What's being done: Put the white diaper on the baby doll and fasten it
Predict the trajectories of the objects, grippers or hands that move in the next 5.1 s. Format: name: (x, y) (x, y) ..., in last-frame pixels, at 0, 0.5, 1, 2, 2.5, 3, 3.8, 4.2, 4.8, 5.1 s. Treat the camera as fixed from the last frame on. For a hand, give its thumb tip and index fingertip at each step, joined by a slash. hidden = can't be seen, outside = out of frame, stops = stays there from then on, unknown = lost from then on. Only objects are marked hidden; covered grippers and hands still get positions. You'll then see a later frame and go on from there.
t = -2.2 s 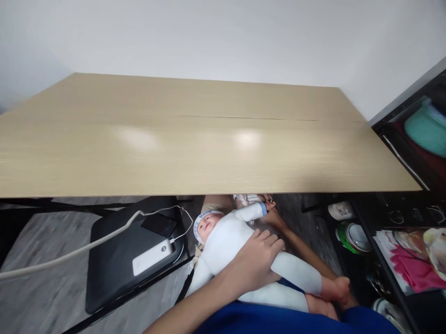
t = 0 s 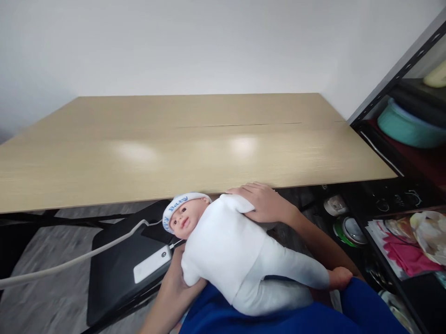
baby doll in white outfit: (238, 256) (238, 208) (242, 186) (232, 144) (230, 125) (228, 119) stops
white diaper with orange print: (243, 204) (243, 204) (243, 204) (243, 204) (243, 204) (243, 204) (243, 204) (243, 204) (243, 204) (249, 215)
left hand: (208, 265)/(197, 249) (209, 205)/(204, 188) (213, 179)/(207, 171) (210, 141)/(201, 140) (210, 124)/(201, 122) (211, 121)/(201, 115) (198, 126)/(192, 120) (196, 140)/(191, 136) (229, 219)/(232, 213) (248, 212)/(246, 217)
right hand: (242, 209)/(225, 196) (259, 178)/(256, 171) (266, 172)/(270, 168) (253, 137)/(256, 135) (245, 121)/(252, 119) (244, 120)/(250, 115) (252, 124)/(254, 117) (253, 135)/(258, 128) (271, 203)/(270, 200) (257, 209)/(263, 212)

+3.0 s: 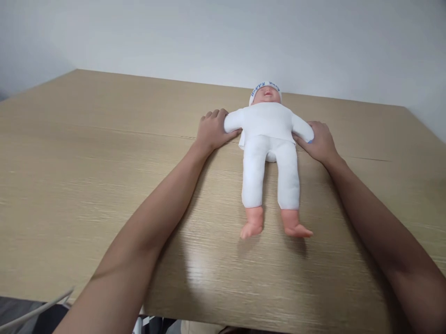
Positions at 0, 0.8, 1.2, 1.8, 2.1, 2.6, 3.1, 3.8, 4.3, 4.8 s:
white diaper with orange print: outside outside outside outside (282, 322) hidden outside (288, 333) (277, 300) hidden
left hand: (241, 132)/(228, 119) (220, 138)/(214, 125) (214, 166)/(208, 153) outside outside/(273, 317) unknown
right hand: (293, 137)/(300, 130) (303, 146)/(307, 134) (309, 170)/(315, 156) outside/(333, 320) (297, 313)/(301, 307) unknown

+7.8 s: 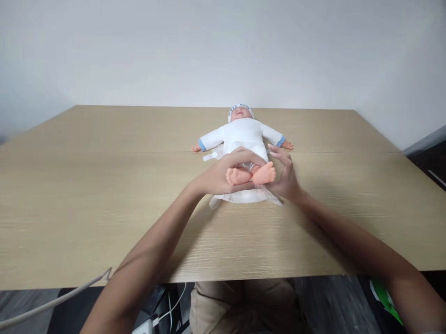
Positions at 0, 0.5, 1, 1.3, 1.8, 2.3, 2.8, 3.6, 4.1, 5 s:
baby doll in white outfit: (244, 144) (243, 144) (244, 143) (244, 143) (245, 144) (240, 153) stops
white diaper with orange print: (245, 189) (245, 179) (245, 179) (245, 179) (245, 179) (244, 181) (246, 171) (243, 149) (241, 157) (238, 161)
left hand: (262, 188)/(264, 175) (240, 201)/(242, 190) (215, 203)/(225, 193) (213, 204)/(224, 192) (215, 209)/(226, 193) (225, 212)/(229, 193) (227, 169)/(227, 173) (236, 125)/(232, 134) unknown
right hand: (260, 178)/(269, 157) (276, 185)/(264, 175) (279, 183)/(265, 186) (278, 184)/(266, 186) (270, 193)/(264, 186) (264, 196)/(258, 184) (267, 172)/(265, 176) (258, 137)/(255, 140) (261, 147)/(256, 148) (249, 161)/(237, 145)

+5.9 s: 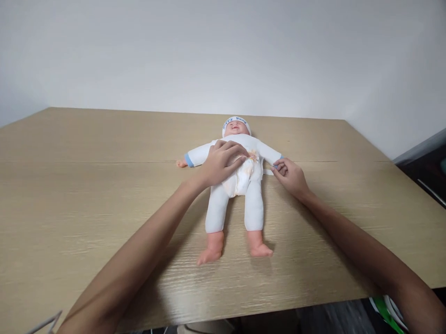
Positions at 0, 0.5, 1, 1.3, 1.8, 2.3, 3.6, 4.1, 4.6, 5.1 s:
left hand: (245, 158)/(247, 159) (260, 165)/(255, 158) (259, 171)/(255, 158) (259, 170)/(255, 158) (259, 169)/(254, 160) (260, 169)/(255, 160) (253, 157)/(252, 157) (251, 155)/(251, 154) (217, 159)/(218, 154) (202, 181)/(198, 181)
right hand: (271, 168)/(273, 166) (266, 175)/(273, 175) (266, 162)/(271, 171) (257, 157)/(263, 166) (258, 159)/(262, 165) (258, 159)/(261, 164) (270, 149)/(258, 162) (259, 161)/(253, 160) (259, 163)/(254, 153) (249, 154)/(244, 142)

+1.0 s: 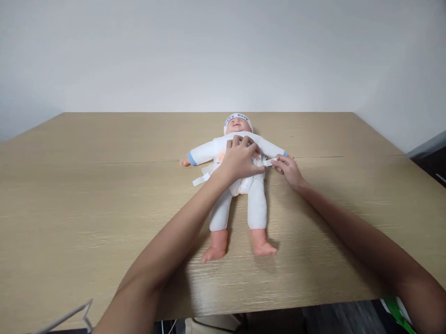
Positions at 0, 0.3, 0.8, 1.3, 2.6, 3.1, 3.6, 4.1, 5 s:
left hand: (262, 168)/(258, 155) (262, 167)/(257, 155) (262, 167)/(257, 157) (262, 166)/(257, 157) (255, 154)/(255, 155) (253, 152)/(254, 151) (219, 158)/(220, 152) (206, 180)/(201, 180) (207, 180)/(202, 179)
right hand: (268, 159)/(274, 168) (259, 154)/(266, 163) (260, 156)/(265, 162) (260, 156)/(263, 161) (272, 145)/(261, 159) (261, 159)/(255, 158) (261, 160)/(256, 150) (250, 152)/(245, 139) (218, 153)/(212, 155)

